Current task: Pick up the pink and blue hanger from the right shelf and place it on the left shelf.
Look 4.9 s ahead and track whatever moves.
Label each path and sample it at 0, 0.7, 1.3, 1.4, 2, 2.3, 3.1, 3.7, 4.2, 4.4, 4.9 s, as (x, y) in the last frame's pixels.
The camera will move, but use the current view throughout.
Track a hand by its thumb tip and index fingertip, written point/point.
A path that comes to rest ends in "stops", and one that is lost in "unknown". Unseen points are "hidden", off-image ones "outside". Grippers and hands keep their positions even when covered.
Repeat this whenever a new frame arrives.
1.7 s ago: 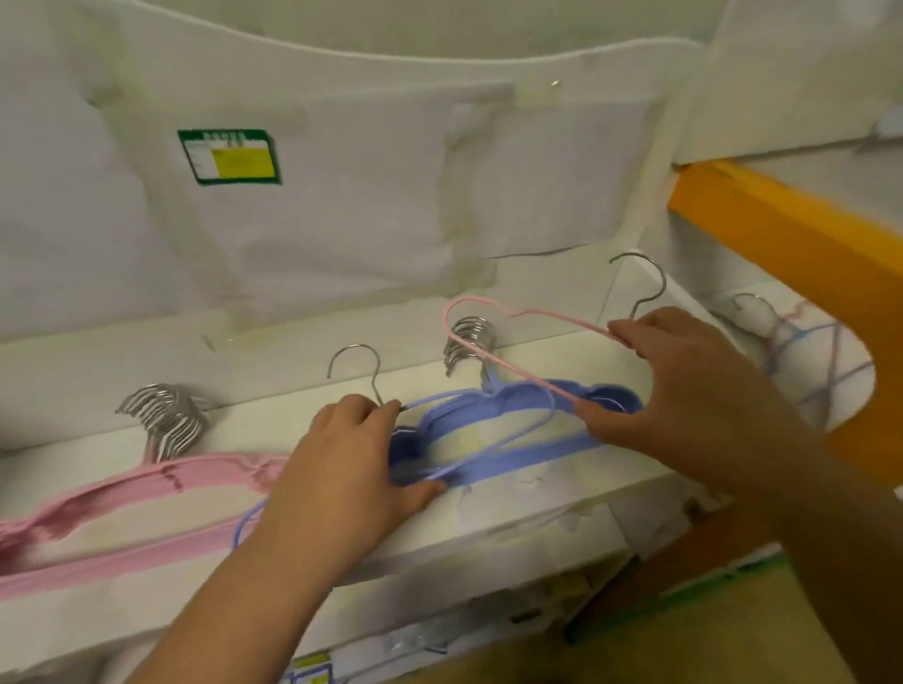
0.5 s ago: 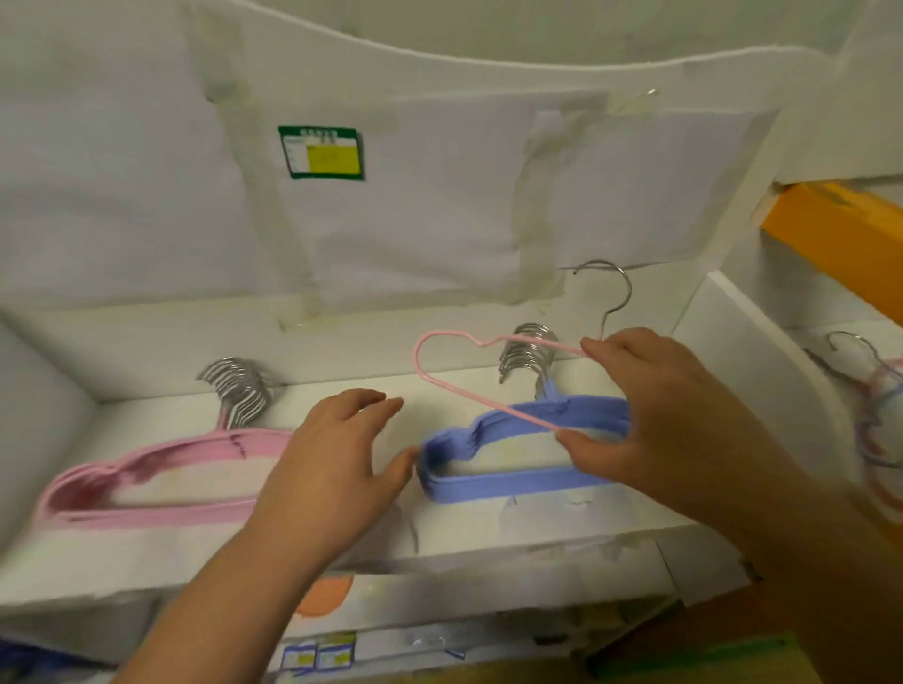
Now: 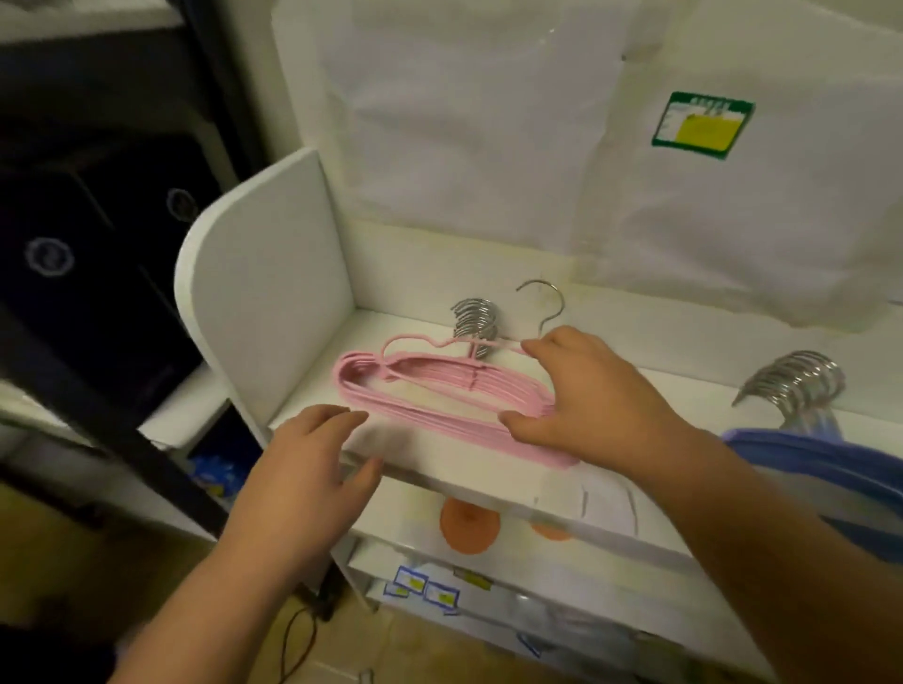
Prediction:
pink hanger: (525, 386) (461, 389) hidden hidden hidden hidden hidden hidden hidden hidden hidden
left hand: (382, 451)/(372, 404) (400, 429)/(394, 379) outside outside unknown
right hand: (497, 420)/(511, 350) (492, 409)/(511, 338) outside outside unknown

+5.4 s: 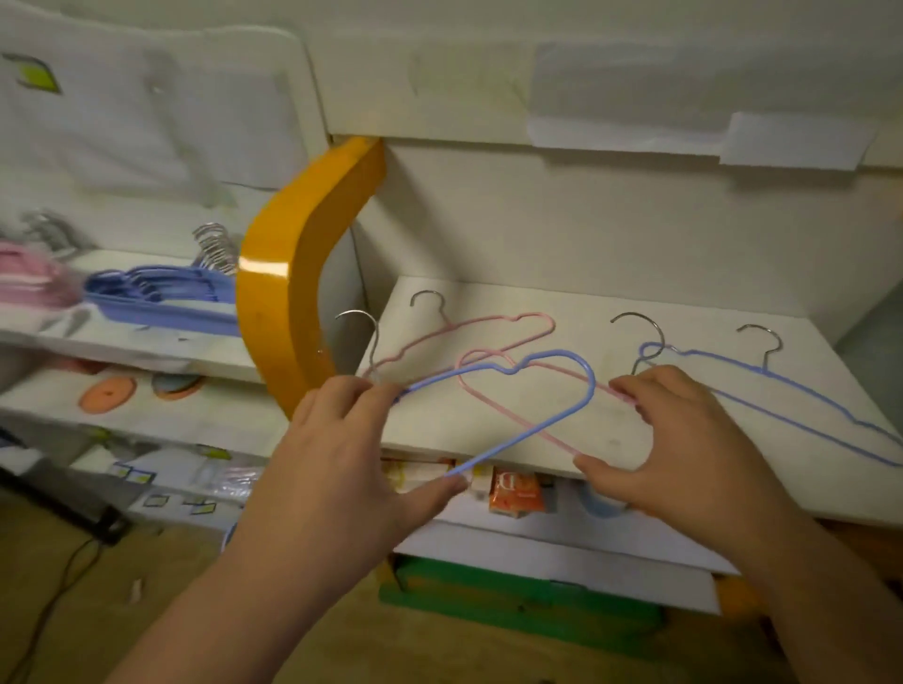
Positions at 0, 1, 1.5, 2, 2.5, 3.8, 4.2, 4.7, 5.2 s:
blue hanger: (402, 444) outside outside (76, 271) (144, 275) hidden hidden hidden hidden
pink hanger: (614, 430) (143, 419) (195, 318) (192, 275) (227, 289) (79, 255) (16, 273) (51, 287) hidden
left hand: (467, 486)/(412, 373) outside outside (91, 292)/(115, 257) (164, 302)/(188, 269) outside outside outside outside
right hand: (578, 466)/(603, 388) outside/(63, 382) (68, 315)/(133, 284) (60, 255)/(152, 235) (108, 264)/(198, 241) outside/(22, 206) outside outside/(46, 254) outside/(35, 271)

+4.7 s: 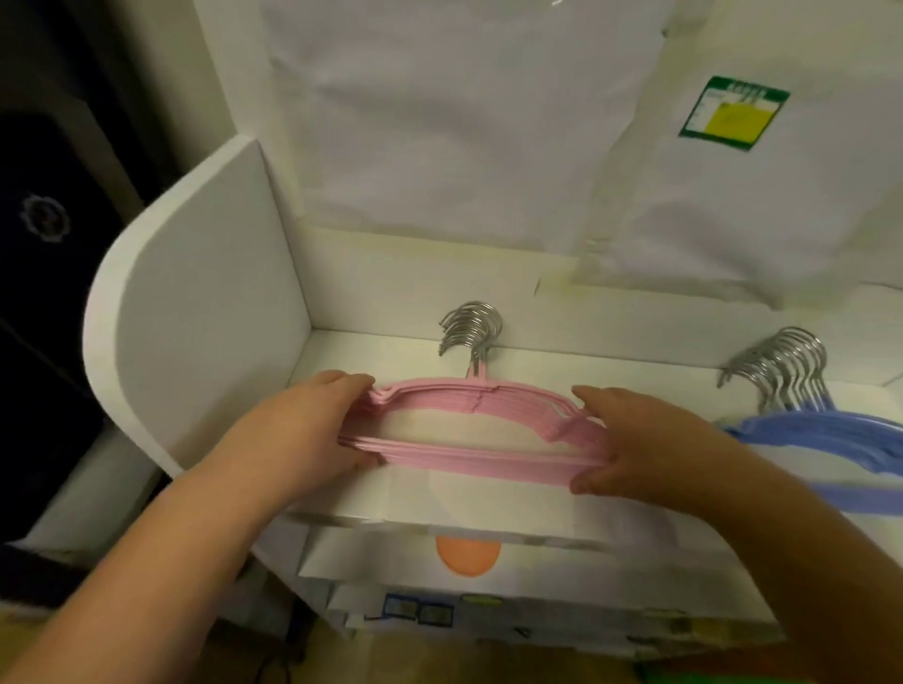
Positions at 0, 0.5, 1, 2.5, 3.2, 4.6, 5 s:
left hand: (384, 452)/(382, 379) (373, 449)/(368, 403) (367, 459)/(369, 393) (324, 385)/(340, 392) (400, 417)/(365, 402) (370, 387)/(372, 381) (347, 385)/(343, 388)
right hand: (563, 482)/(558, 390) (556, 473)/(563, 424) (549, 468)/(559, 428) (589, 423)/(596, 430) (552, 437)/(573, 431) (547, 413)/(560, 407) (549, 412)/(554, 404)

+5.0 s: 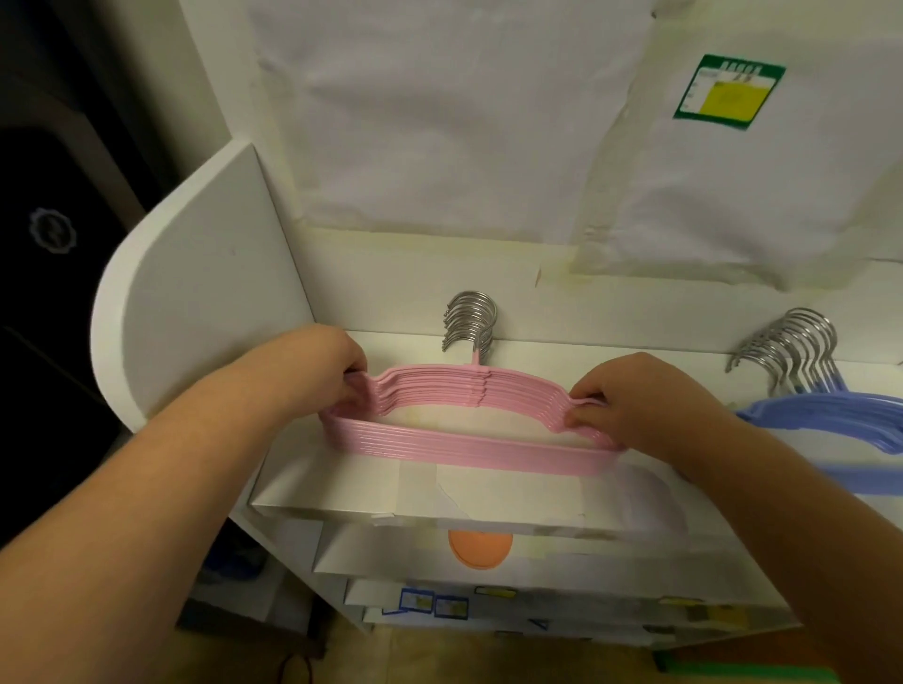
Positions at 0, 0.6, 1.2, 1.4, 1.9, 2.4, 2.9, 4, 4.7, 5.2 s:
left hand: (351, 383)/(348, 386) (357, 392)/(357, 393) (510, 405)/(505, 373) (631, 438)/(624, 404) (819, 513)/(804, 435) (743, 479)/(723, 408) (742, 471)/(731, 426) (733, 480)/(730, 433) (735, 482)/(729, 432) (753, 498)/(726, 409)
right hand: (554, 403)/(559, 395) (562, 408)/(568, 412) (689, 425)/(685, 390) (832, 479)/(819, 443) outside outside outside outside outside outside

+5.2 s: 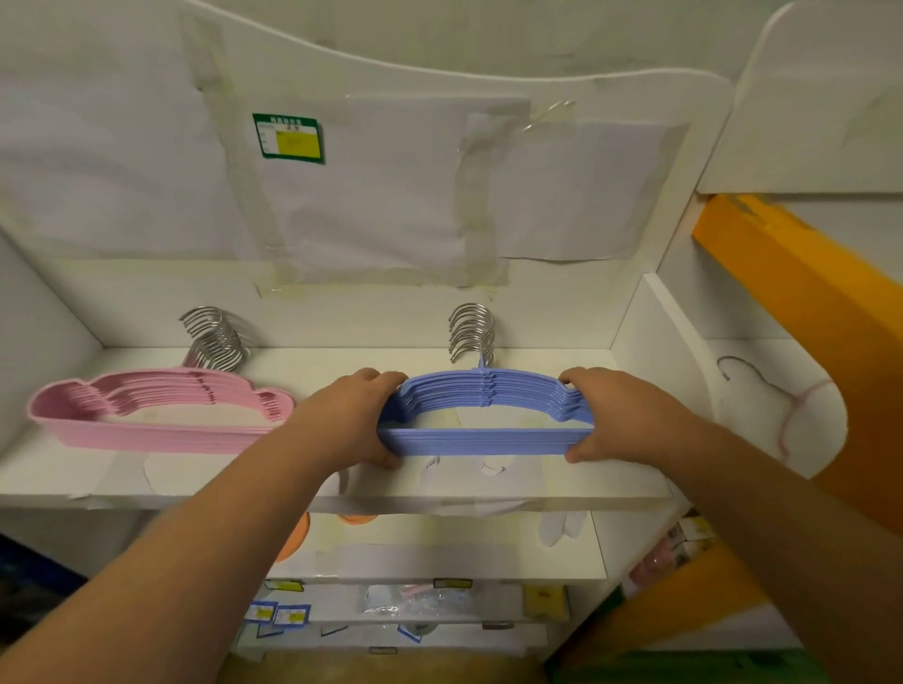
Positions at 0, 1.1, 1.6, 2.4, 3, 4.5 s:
pink hanger: (814, 419) (814, 419) (814, 419) (832, 425) outside outside
left hand: (401, 461)/(402, 389) outside/(709, 637) outside outside/(850, 396) outside outside
right hand: (563, 457)/(560, 390) outside outside outside outside outside

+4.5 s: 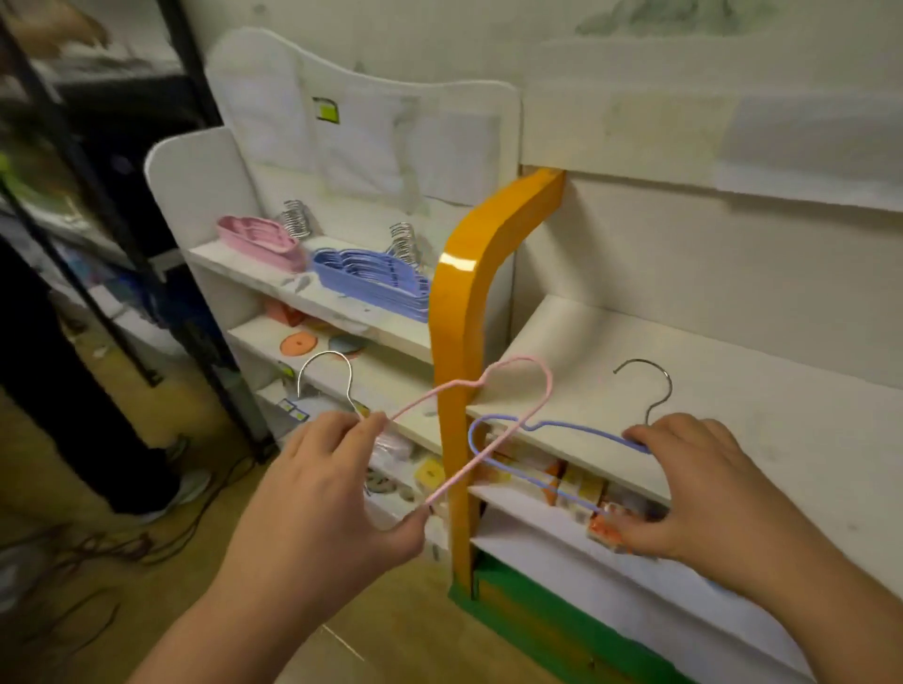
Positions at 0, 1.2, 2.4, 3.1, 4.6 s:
pink hanger: (388, 472) (201, 258) (239, 215) (241, 213) hidden
blue hanger: (635, 487) (315, 264) (328, 243) (356, 257) (317, 234)
left hand: (433, 522)/(394, 414) (225, 277)/(214, 235) (237, 237)/(266, 217) (281, 246)/(305, 234) (227, 245)/(242, 210)
right hand: (601, 530)/(611, 435) (291, 276)/(327, 254) (311, 260)/(345, 233) (341, 271)/(380, 256) (259, 246)/(286, 228)

